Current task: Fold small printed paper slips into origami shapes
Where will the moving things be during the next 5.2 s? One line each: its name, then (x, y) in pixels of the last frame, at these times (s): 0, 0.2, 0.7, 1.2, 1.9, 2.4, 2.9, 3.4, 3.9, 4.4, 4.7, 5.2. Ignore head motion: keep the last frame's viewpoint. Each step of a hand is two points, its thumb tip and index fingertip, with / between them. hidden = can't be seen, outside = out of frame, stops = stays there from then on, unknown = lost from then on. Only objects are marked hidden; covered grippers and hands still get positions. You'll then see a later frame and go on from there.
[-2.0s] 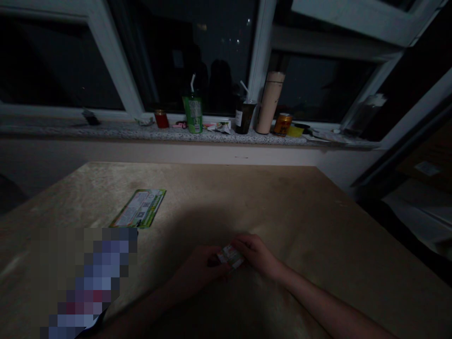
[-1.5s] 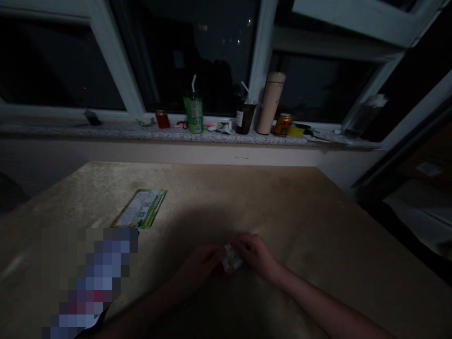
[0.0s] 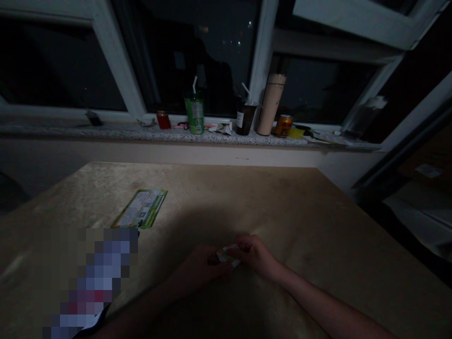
small folded printed paper slip: (228, 255) (228, 253) (227, 248) (224, 245) (229, 245) (227, 249) stops
left hand: (232, 267)/(228, 278) (232, 265)/(228, 273) (233, 258)/(230, 266) (230, 255)/(229, 260) (224, 246)/(230, 260) (219, 244)/(225, 251) (221, 254)/(226, 246) (214, 262)/(226, 248) (218, 259)/(227, 250) (222, 254)/(224, 255) (221, 250)/(225, 252) (218, 251)/(221, 251)
right hand: (227, 250)/(235, 258) (229, 244)/(231, 253) (231, 241)/(227, 250) (229, 244)/(229, 253) (229, 247)/(231, 252) (233, 242)/(231, 257) (238, 246)/(239, 247) (234, 260)/(232, 249) (233, 260)/(231, 250) (232, 264)/(231, 257) (232, 257)/(228, 255) (232, 249)/(232, 252)

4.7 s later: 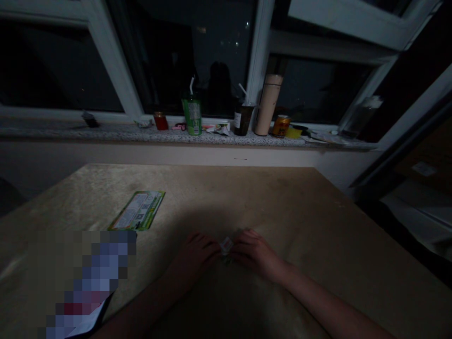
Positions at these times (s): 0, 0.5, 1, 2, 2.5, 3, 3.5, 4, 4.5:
left hand: (219, 252)/(224, 253) (217, 252)/(219, 252) (216, 248)/(219, 250) (233, 300)/(234, 259) (233, 306)/(234, 258) (231, 307)/(233, 259) (230, 297)/(232, 252) (232, 305)/(235, 251) (233, 309)/(236, 253)
right hand: (230, 258)/(226, 256) (231, 250)/(231, 253) (231, 243)/(231, 244) (231, 241)/(234, 243) (231, 241)/(233, 243) (232, 242)/(234, 243) (235, 245)/(233, 247) (237, 243)/(241, 250) (238, 246)/(238, 244)

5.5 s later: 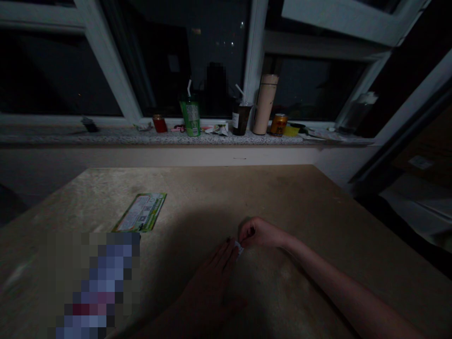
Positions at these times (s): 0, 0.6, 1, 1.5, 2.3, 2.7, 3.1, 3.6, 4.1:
left hand: (242, 304)/(241, 250) (242, 299)/(242, 249) (242, 299)/(243, 248) (243, 296)/(244, 248) (239, 297)/(239, 247) (237, 294)/(237, 246) (238, 294)/(238, 247) (237, 293)/(240, 247) (241, 293)/(241, 247)

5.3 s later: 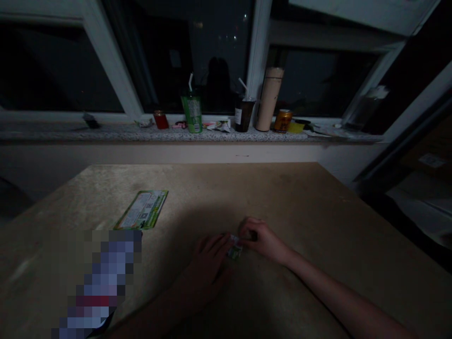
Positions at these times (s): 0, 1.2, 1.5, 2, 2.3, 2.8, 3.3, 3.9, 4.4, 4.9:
small folded printed paper slip: (234, 248) (232, 249) (230, 249) (226, 245) (225, 241) (230, 243) (227, 244) (229, 247) stops
left hand: (230, 268)/(237, 242) (220, 255)/(223, 244) (220, 252)/(220, 247) (218, 247)/(221, 246) (220, 248)/(222, 246) (223, 260)/(228, 243) (219, 243)/(221, 237) (222, 249)/(229, 241) (223, 256)/(235, 247) (219, 255)/(234, 253)
right hand: (239, 242)/(241, 239) (237, 247)/(231, 240) (236, 247)/(231, 240) (230, 255)/(229, 246) (222, 267)/(224, 247) (228, 258)/(232, 251) (234, 242)/(238, 246) (237, 239)/(238, 243) (239, 242)/(238, 243) (239, 259)/(235, 253)

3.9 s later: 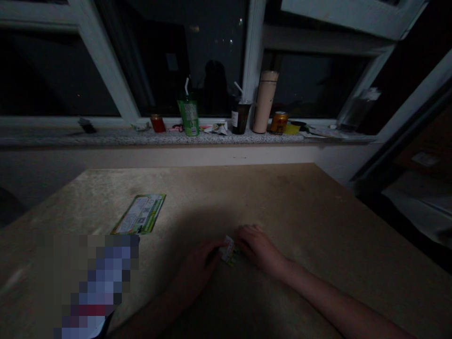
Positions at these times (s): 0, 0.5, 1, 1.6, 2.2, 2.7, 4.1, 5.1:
left hand: (221, 252)/(228, 244) (222, 260)/(234, 250) (218, 258)/(234, 256) (225, 255)/(231, 249) (224, 247)/(225, 246) (224, 245)/(223, 247) (240, 303)/(236, 255) (240, 308)/(239, 251)
right hand: (236, 241)/(237, 246) (238, 245)/(237, 246) (238, 262)/(234, 257) (236, 257)/(236, 256) (236, 247)/(240, 248) (233, 242)/(235, 243) (235, 244)/(235, 243) (240, 247)/(243, 246)

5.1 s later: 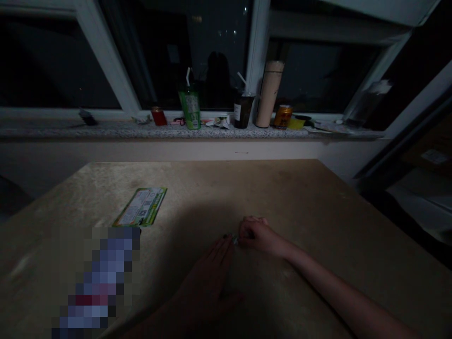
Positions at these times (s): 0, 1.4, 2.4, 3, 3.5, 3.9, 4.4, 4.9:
small folded printed paper slip: (234, 240) (237, 241) hidden (229, 240) stops
left hand: (238, 299)/(239, 245) (238, 295)/(238, 245) (238, 292)/(234, 234) (228, 281)/(227, 245) (236, 288)/(229, 248) (236, 285)/(226, 249) (233, 282)/(225, 247) (221, 254)/(225, 243)
right hand: (240, 240)/(242, 240) (243, 245)/(243, 239) (234, 243)/(239, 243) (233, 245)/(238, 242) (229, 244)/(239, 240) (226, 244)/(239, 240) (226, 245)/(237, 239) (232, 247)/(239, 241)

